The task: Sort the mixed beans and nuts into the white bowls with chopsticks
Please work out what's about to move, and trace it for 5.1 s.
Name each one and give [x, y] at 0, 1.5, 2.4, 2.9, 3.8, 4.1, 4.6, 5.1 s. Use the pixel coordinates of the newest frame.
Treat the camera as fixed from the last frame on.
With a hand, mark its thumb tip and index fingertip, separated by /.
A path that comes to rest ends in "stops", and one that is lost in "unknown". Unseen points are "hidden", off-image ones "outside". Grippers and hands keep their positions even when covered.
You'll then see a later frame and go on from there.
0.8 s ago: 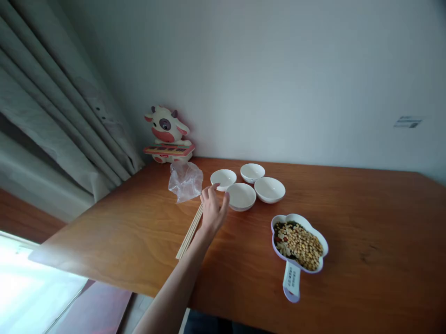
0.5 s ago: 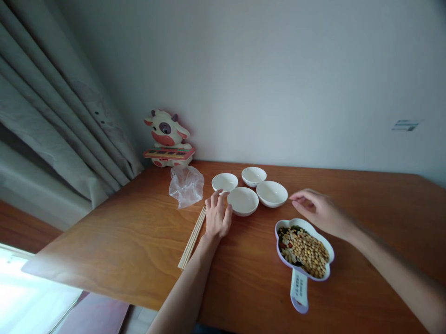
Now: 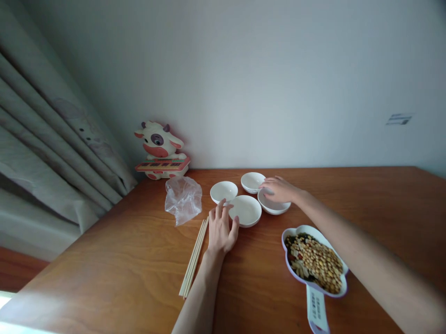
white bowl: [245, 211] [257, 204] [268, 204] stops
white bowl: [253, 182] [338, 206] [345, 207] stops
flower-shaped scoop of mixed beans: [314, 261] [314, 261] [314, 261] [309, 261] [292, 261] stops
pair of wooden chopsticks: [197, 257] [197, 257] [197, 257] [198, 247] [237, 239] [308, 246] [350, 249] [339, 239]
left hand: [235, 216]/[235, 207] [260, 219]/[246, 211] [270, 226]/[260, 209] [209, 246]/[201, 245] [240, 246]/[237, 255] [322, 261]/[308, 262] [275, 240]/[263, 247] [259, 228]/[253, 236]
right hand: [266, 194]/[259, 190] [313, 202]/[318, 200] [323, 216]/[322, 217] [312, 237]/[313, 248] [311, 236]/[306, 226] [305, 248]/[300, 238] [344, 227]/[322, 223] [325, 227]/[316, 233]

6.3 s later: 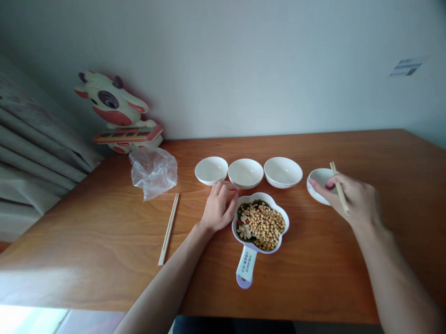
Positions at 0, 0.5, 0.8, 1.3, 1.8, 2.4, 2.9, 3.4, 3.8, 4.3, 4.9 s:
white bowl: [211, 170] [211, 170] [211, 174] [213, 182] [210, 188] stops
white bowl: [283, 172] [282, 172] [285, 176] [288, 188] stops
white bowl: [326, 185] [335, 187] [335, 187] [335, 187] [333, 186] [333, 190] [339, 193] stops
pair of wooden chopsticks: [339, 188] [296, 192] [297, 194] [307, 204] [334, 192] [336, 200] [328, 208] [306, 221] [307, 222] [310, 223] [315, 221]
left hand: [235, 196]/[237, 191] [221, 186]/[222, 180] [221, 186]/[221, 185] [226, 194]/[227, 183] [238, 190]/[243, 184] [248, 196]/[249, 194] [237, 224]/[227, 233] [235, 215]/[225, 227] [233, 212]/[225, 224] [234, 215]/[225, 225] [233, 213]/[223, 227]
right hand: [312, 184]/[329, 189] [284, 192]/[287, 194] [280, 194]/[289, 197] [286, 198]/[299, 204] [311, 186]/[327, 192] [315, 199]/[331, 200] [325, 191]/[305, 193] [296, 204]/[284, 211] [297, 204]/[284, 210] [299, 205]/[283, 212] [303, 202]/[288, 210]

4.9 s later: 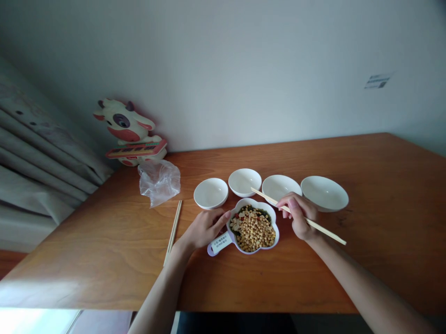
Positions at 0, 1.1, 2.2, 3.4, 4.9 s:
pair of wooden chopsticks: [298, 215] [299, 214] [299, 202] [306, 215] [302, 217]
left hand: [230, 214]/[223, 229] [220, 216]/[217, 228] [229, 247]/[217, 246] [227, 215]/[231, 212] [227, 233]/[219, 242]
right hand: [290, 201]/[278, 209] [291, 200]/[280, 208] [292, 189]/[280, 199] [306, 197]/[291, 220] [305, 197]/[285, 221]

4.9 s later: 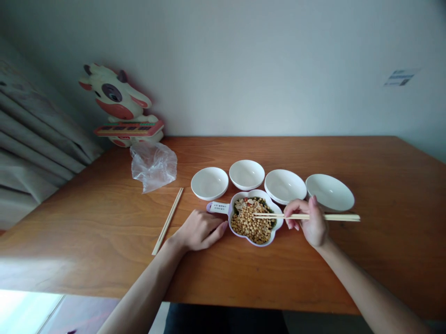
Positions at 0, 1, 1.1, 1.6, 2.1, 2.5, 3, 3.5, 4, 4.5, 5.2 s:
pair of wooden chopsticks: [307, 216] [306, 214] [309, 215] [302, 217] [314, 214] [303, 216] [303, 219] [306, 240] [306, 241] [303, 225] [326, 211]
left hand: [225, 225]/[215, 234] [237, 238]/[222, 235] stops
right hand: [313, 196]/[287, 219] [316, 193]/[290, 216] [319, 193]/[291, 215] [309, 197]/[285, 219] [325, 192]/[294, 213] [305, 198]/[283, 216] [303, 202]/[283, 219] [299, 228]/[278, 233] [302, 232]/[279, 233] [295, 209]/[279, 223] [324, 187]/[296, 208]

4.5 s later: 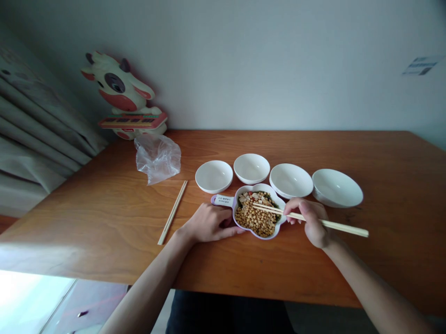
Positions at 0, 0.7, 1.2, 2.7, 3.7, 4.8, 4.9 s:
pair of wooden chopsticks: [309, 219] [335, 205] [324, 206] [319, 210] [338, 211] [314, 211] [314, 214]
right hand: [301, 202]/[285, 216] [334, 180]/[303, 202] [329, 183]/[294, 207] [318, 188]/[290, 208] [343, 186]/[302, 202] [321, 192]/[292, 219] [323, 193]/[291, 221]

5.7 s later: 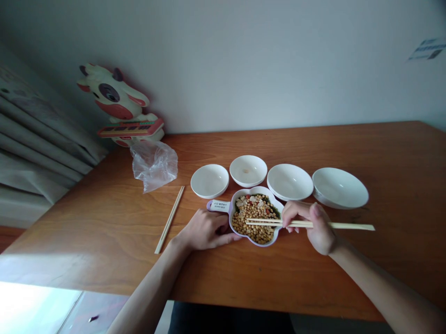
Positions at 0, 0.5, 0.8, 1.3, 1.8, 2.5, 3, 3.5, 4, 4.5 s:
pair of wooden chopsticks: [309, 225] [348, 202] [351, 201] [317, 219] [307, 227] [305, 225] [312, 222] [362, 192] [362, 190] [314, 223]
right hand: [313, 206]/[286, 230] [369, 177]/[324, 198] [373, 175]/[322, 199] [331, 196]/[295, 228] [309, 209]/[284, 233] [309, 205]/[284, 232] [320, 199]/[291, 228] [390, 165]/[337, 187] [396, 165]/[341, 186] [319, 202]/[289, 228]

